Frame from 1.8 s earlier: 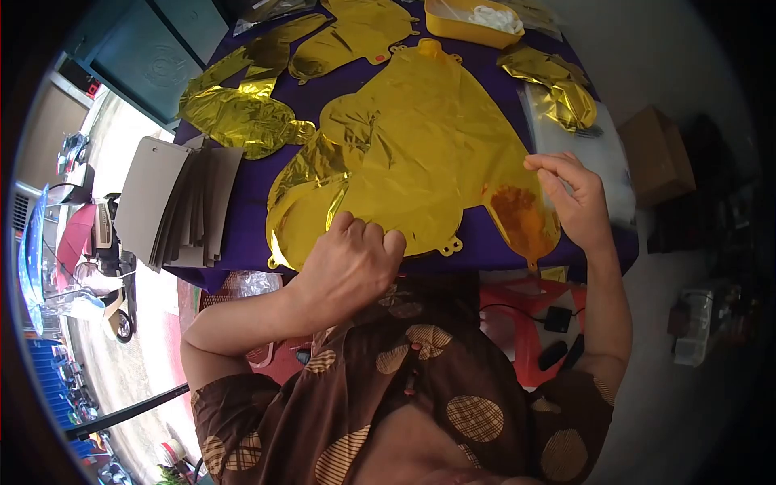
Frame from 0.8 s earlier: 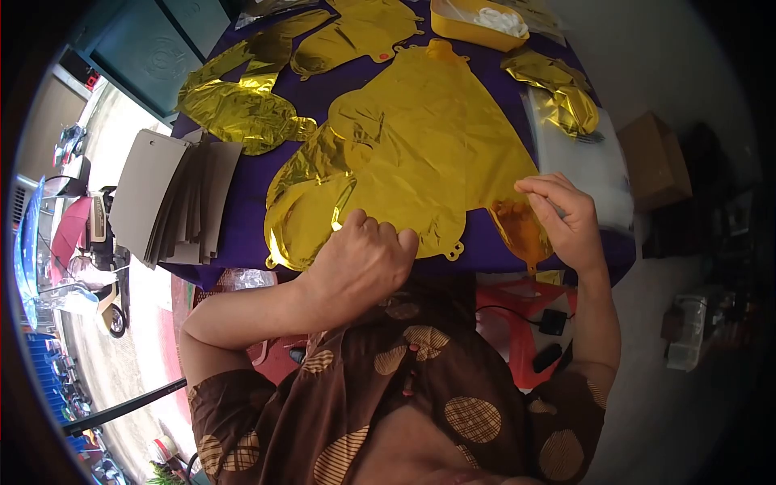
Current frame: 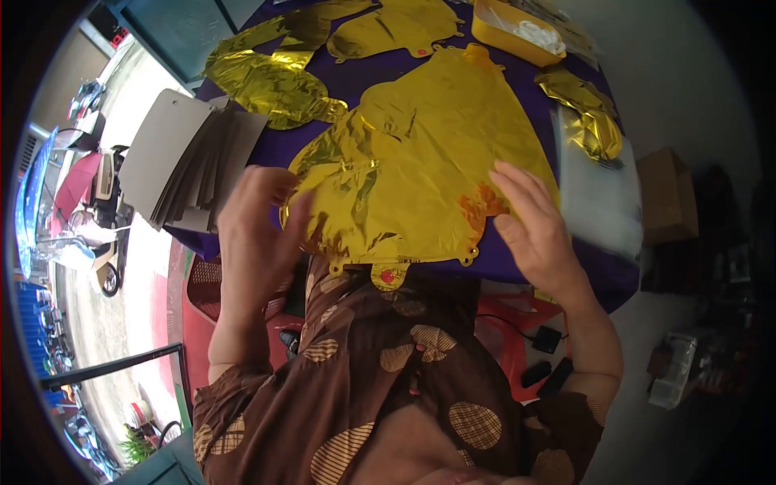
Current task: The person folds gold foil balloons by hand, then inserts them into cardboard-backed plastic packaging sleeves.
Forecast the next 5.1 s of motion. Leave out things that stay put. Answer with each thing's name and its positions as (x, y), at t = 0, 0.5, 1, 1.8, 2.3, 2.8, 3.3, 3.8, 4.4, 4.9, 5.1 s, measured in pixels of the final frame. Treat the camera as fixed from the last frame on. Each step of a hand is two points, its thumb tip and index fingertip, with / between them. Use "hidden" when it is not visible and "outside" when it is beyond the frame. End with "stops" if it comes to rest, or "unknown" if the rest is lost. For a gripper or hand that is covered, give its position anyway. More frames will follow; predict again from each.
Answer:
large gold foil balloon: (436, 164) (413, 164) (411, 162) (421, 160) (428, 159) (433, 152) (432, 152) (434, 147) stops
left hand: (311, 198)/(295, 187) (257, 222)/(248, 226) (294, 211)/(277, 214) (316, 193)/(301, 184) (335, 173)/(325, 171) (353, 206)/(379, 175) (387, 238)/(416, 180) (403, 231)/(422, 180) (411, 241)/(423, 191) stops
right hand: (497, 220)/(499, 176) (420, 222)/(436, 158) (418, 226)/(432, 158) (418, 226)/(433, 159) (418, 225)/(433, 158) (425, 228)/(432, 156) (424, 227)/(432, 159) (424, 223)/(433, 158) (455, 227)/(457, 173) (436, 246)/(443, 187) (441, 238)/(446, 181)

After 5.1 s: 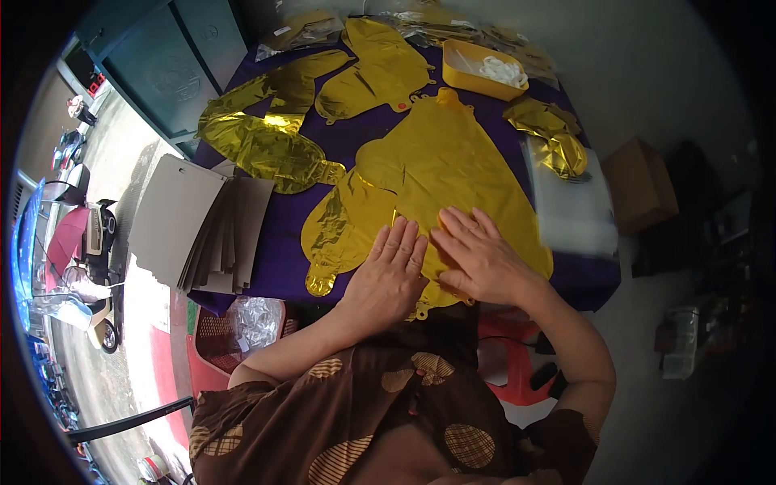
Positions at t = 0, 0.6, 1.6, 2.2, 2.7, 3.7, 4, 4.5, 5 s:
large gold foil balloon: (429, 198) (418, 198) (439, 196) (451, 197) (459, 199) (454, 199) (452, 199) (452, 202) (458, 205)
left hand: (421, 283)/(421, 238) (411, 272)/(408, 229) (341, 198)/(338, 203) (368, 157)/(375, 136) (413, 167)/(408, 125) (439, 187)/(439, 149) (418, 182)/(422, 147) (434, 209)/(426, 155) (433, 240)/(425, 156)
right hand: (442, 275)/(440, 227) (432, 255)/(429, 212) (431, 253)/(430, 211) (443, 252)/(435, 215) (431, 253)/(419, 213) (432, 253)/(424, 207) (432, 252)/(424, 208) (444, 246)/(441, 208) (542, 259)/(556, 260)

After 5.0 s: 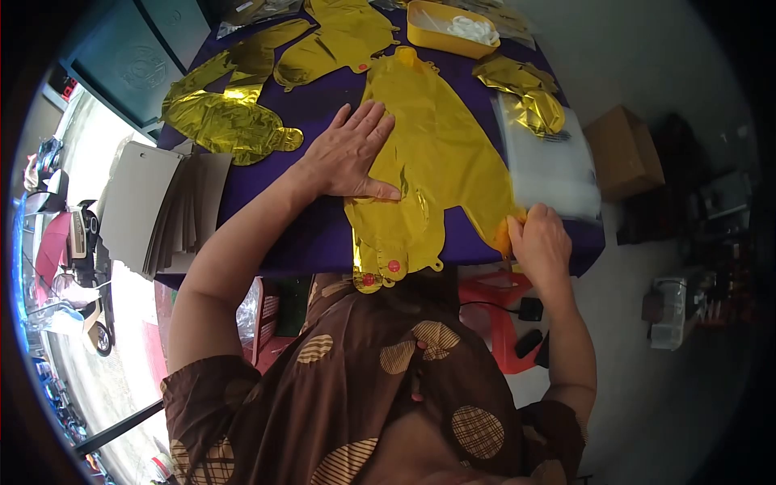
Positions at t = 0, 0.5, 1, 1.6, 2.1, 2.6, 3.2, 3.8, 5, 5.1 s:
large gold foil balloon: (422, 164) (419, 165) (397, 162) (409, 161) (397, 162) (398, 164) (397, 160) (401, 159) (412, 163) (413, 163)
right hand: (518, 219)/(534, 221) (524, 207)/(528, 189) (408, 216)/(387, 189) (454, 173)/(467, 140) (429, 182)/(430, 138) (426, 165)/(427, 126) (423, 170)/(424, 127) (434, 162)/(440, 114) (430, 187)/(435, 137) (436, 185)/(442, 136)

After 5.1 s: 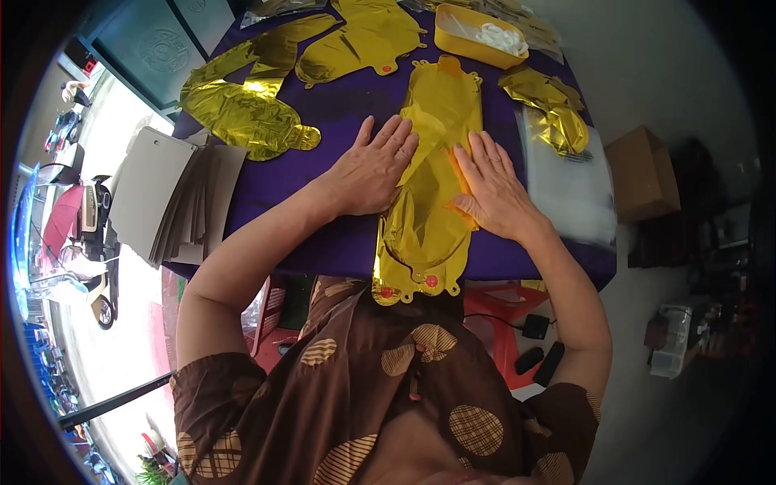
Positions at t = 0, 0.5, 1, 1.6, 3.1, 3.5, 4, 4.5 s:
large gold foil balloon: (430, 173) (433, 172) (435, 171) (431, 174) (438, 157) (434, 157) (422, 182) (416, 172)
left hand: (395, 179)/(413, 132) (401, 187)/(412, 131) (407, 191)/(418, 132) (399, 172)/(416, 126) (380, 198)/(408, 177) (380, 192)/(396, 179) (379, 230)/(390, 215) (372, 223)/(377, 213)
right hand: (452, 198)/(463, 148) (461, 193)/(472, 145) (460, 192)/(471, 142) (445, 216)/(449, 159) (453, 192)/(460, 204) (508, 179)/(501, 172) (465, 227)/(464, 221) (462, 221)/(462, 211)

